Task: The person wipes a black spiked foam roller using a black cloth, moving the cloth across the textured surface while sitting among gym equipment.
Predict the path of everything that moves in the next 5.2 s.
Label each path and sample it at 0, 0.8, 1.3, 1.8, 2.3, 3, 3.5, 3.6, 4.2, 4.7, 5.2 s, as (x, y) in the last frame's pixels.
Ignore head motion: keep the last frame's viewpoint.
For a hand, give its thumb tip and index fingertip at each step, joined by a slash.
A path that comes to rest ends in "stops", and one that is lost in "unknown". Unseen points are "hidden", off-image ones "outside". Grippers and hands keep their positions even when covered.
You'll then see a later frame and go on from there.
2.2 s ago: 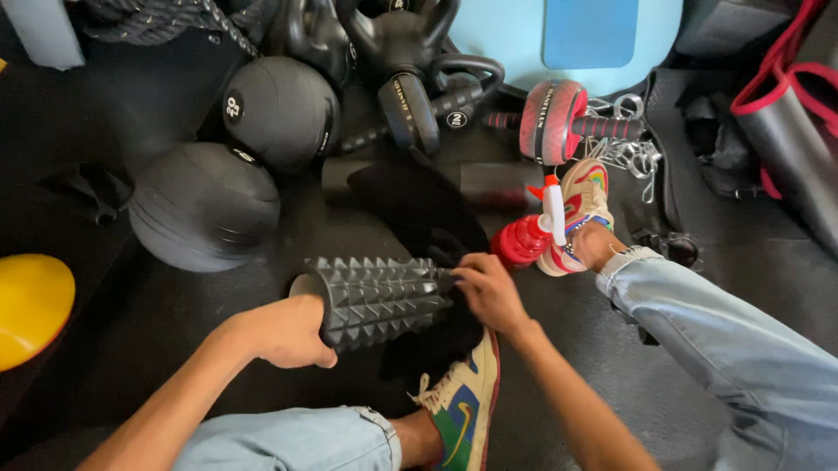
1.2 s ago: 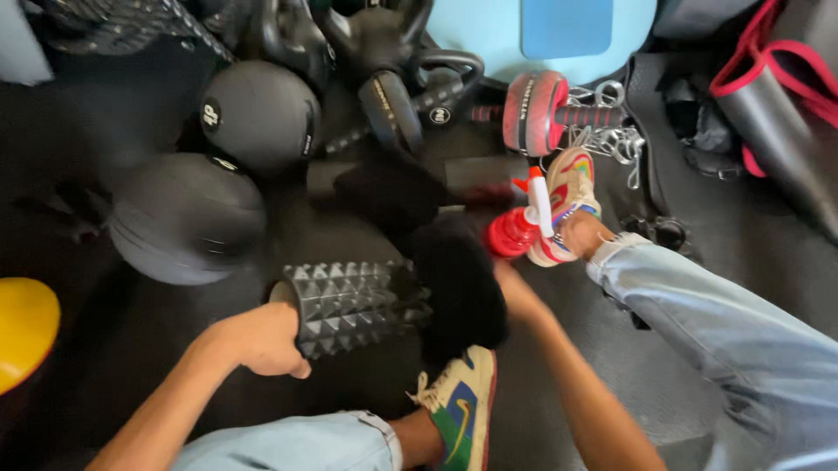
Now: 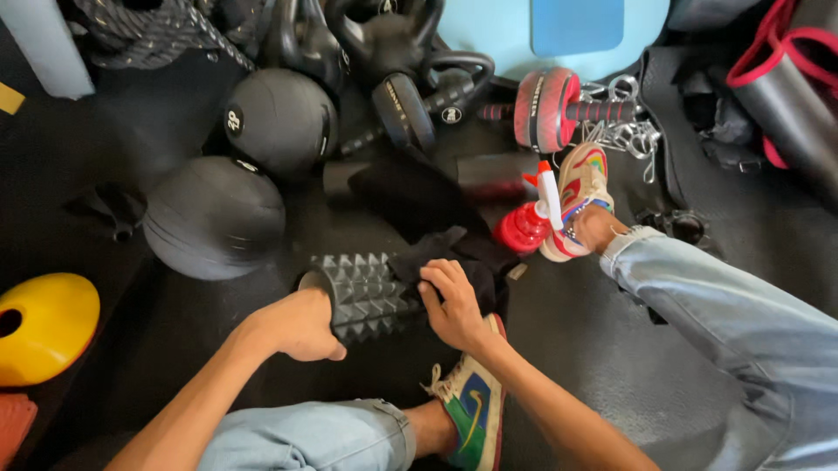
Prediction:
black spiked foam roller: (365, 296) (370, 292) (358, 289) (345, 278) (344, 280) (343, 272) (349, 279) (355, 273) (352, 253) (349, 270) (345, 299)
black cloth: (443, 235) (443, 238) (448, 244) (450, 232) (438, 232) (454, 241) (456, 239) (449, 236) (439, 258) (429, 217) (432, 228)
left hand: (342, 372)/(323, 345) (331, 359)/(321, 340) (337, 297)/(322, 275) (324, 267)/(317, 274) (318, 291)/(308, 276) (304, 258)/(295, 273) (326, 257)/(324, 279) (322, 251)/(323, 275) (349, 253)/(324, 271) (378, 308)/(341, 286) (359, 329)/(349, 298)
right hand: (418, 297)/(417, 294) (474, 291)/(469, 285) (486, 270)/(486, 258) (441, 266)/(441, 257) (448, 279)/(433, 269) (477, 283)/(472, 275) (415, 285)/(410, 279) (467, 278)/(467, 271) (295, 323)/(306, 330) (417, 226)/(421, 224) (398, 269)/(403, 273)

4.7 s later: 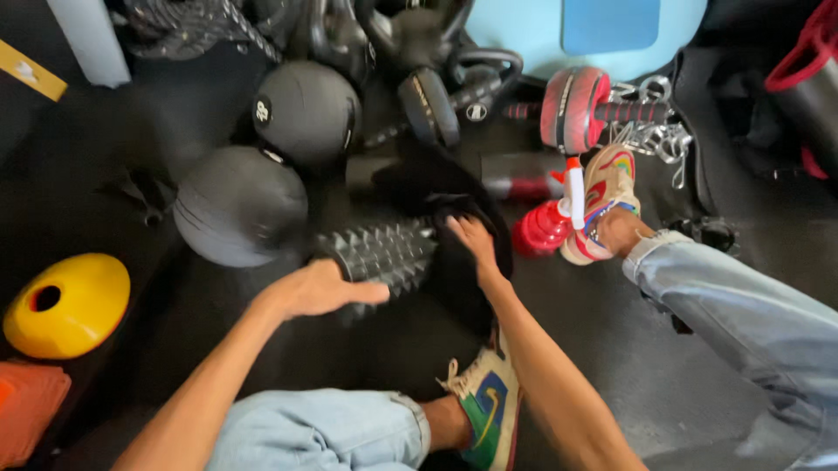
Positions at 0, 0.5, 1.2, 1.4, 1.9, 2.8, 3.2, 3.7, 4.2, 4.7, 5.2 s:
black spiked foam roller: (375, 260) (369, 289) (355, 289) (357, 283) (368, 261) (351, 270) (375, 263) (368, 269) (373, 270) (375, 265) (385, 261)
black cloth: (452, 212) (454, 223) (457, 233) (458, 237) (473, 231) (459, 222) (468, 233) (461, 231) (462, 224) (470, 230) (467, 229)
left hand: (403, 299)/(364, 276) (382, 319)/(371, 288) (321, 281)/(314, 280) (352, 280)/(316, 268) (339, 308)/(337, 284) (337, 259)/(322, 260) (353, 270)/(328, 260) (344, 304)/(330, 272) (367, 277)/(324, 262) (354, 247)/(337, 260) (396, 277)/(373, 265)
right hand: (439, 221)/(444, 219) (419, 262)/(422, 267) (422, 311)/(433, 309) (432, 314)/(435, 299) (515, 205)/(521, 199) (396, 239)/(400, 253) (423, 334)/(432, 339) (432, 276)/(440, 270) (421, 248)/(426, 243) (398, 295)/(410, 301) (418, 281)/(420, 292)

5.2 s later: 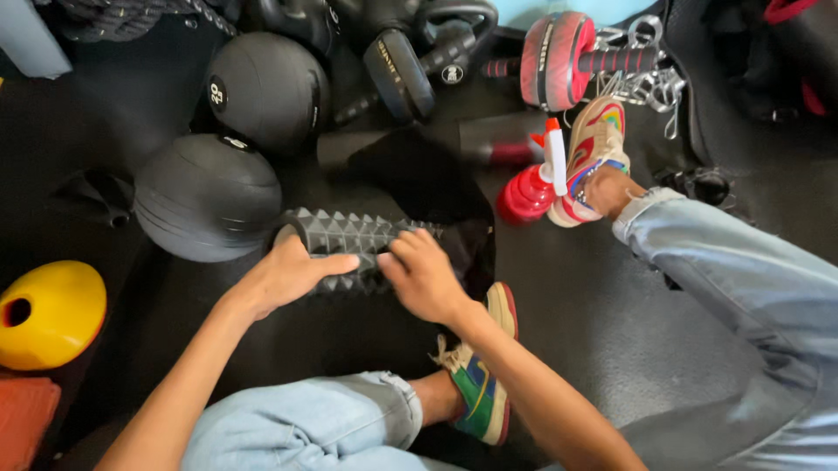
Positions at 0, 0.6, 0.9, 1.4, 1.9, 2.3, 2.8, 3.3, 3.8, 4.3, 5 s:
left hand: (365, 263)/(343, 251) (346, 246)/(323, 251) (326, 246)/(301, 252) (319, 251)/(304, 249) (326, 250)/(317, 241) (345, 235)/(306, 246) (334, 225)/(301, 239) (337, 235)/(315, 238) (334, 244)/(321, 248) (338, 253)/(316, 250) (349, 228)/(352, 257)
right hand: (394, 262)/(399, 274) (382, 276)/(384, 259) (409, 281)/(402, 281) (388, 272)/(383, 253) (407, 260)/(399, 251) (384, 280)/(376, 268) (386, 315)/(377, 314) (398, 258)/(398, 239) (388, 248)/(393, 237) (408, 249)/(409, 240) (378, 243)/(387, 238)

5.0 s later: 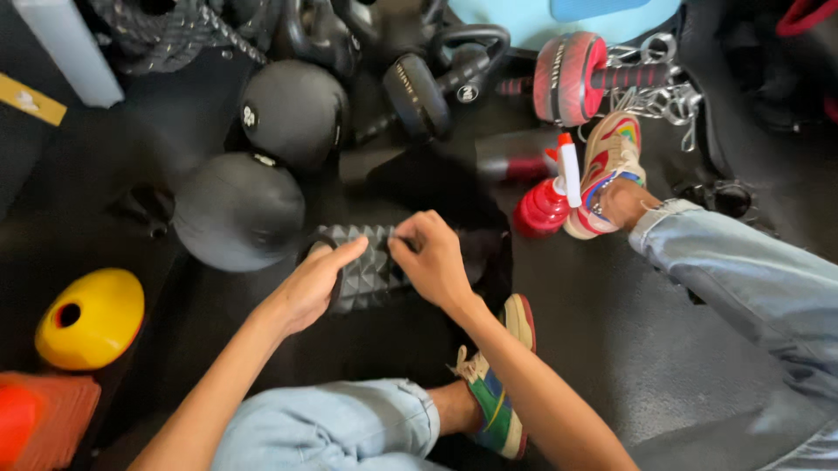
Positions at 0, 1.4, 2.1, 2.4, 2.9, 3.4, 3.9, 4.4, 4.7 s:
black spiked foam roller: (373, 266) (369, 268) (361, 270) (366, 265) (385, 266) (368, 264) (369, 267) (360, 267) (352, 267)
black cloth: (469, 220) (457, 218) (460, 220) (457, 220) (470, 221) (465, 221) (459, 225) (450, 216) (449, 220)
left hand: (368, 237)/(371, 264) (347, 260)/(340, 264) (362, 229)/(360, 246) (358, 231)/(331, 246) (363, 232)/(365, 246) (339, 227)/(356, 246) (363, 244)/(356, 250) (367, 248)/(336, 259) (367, 227)/(349, 245)
right hand: (395, 251)/(403, 246) (438, 271)/(425, 259) (382, 249)/(385, 243) (394, 291)/(385, 268) (391, 330)/(386, 326) (387, 300)/(381, 293) (404, 283)/(401, 279) (410, 269)/(403, 267) (369, 266)/(370, 248)

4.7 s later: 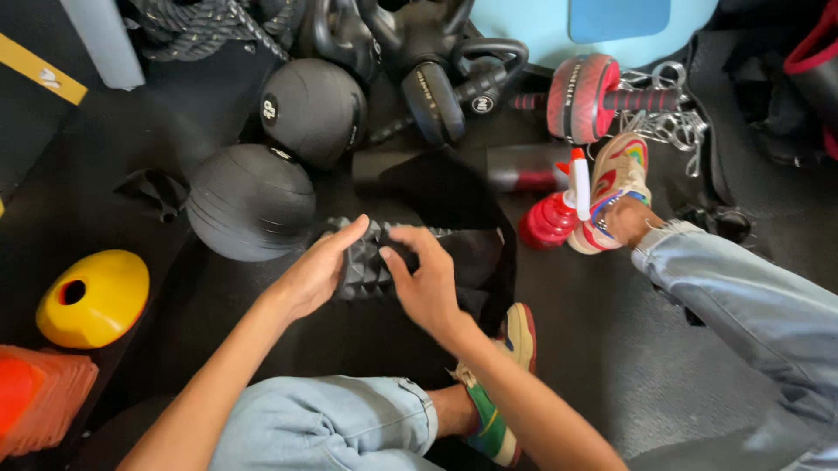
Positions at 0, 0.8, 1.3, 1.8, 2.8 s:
black spiked foam roller: (375, 259) (376, 245) (384, 251) (385, 256) (347, 256)
black cloth: (469, 222) (470, 218) (467, 218) (465, 213) (438, 238)
left hand: (397, 220)/(370, 238) (412, 261)/(377, 244) (374, 236)/(367, 244) (377, 225)/(358, 238) (317, 191)/(328, 215)
right hand: (388, 260)/(390, 243) (402, 243)/(405, 239) (451, 258)/(450, 260) (456, 256)/(457, 230) (361, 269)/(358, 264)

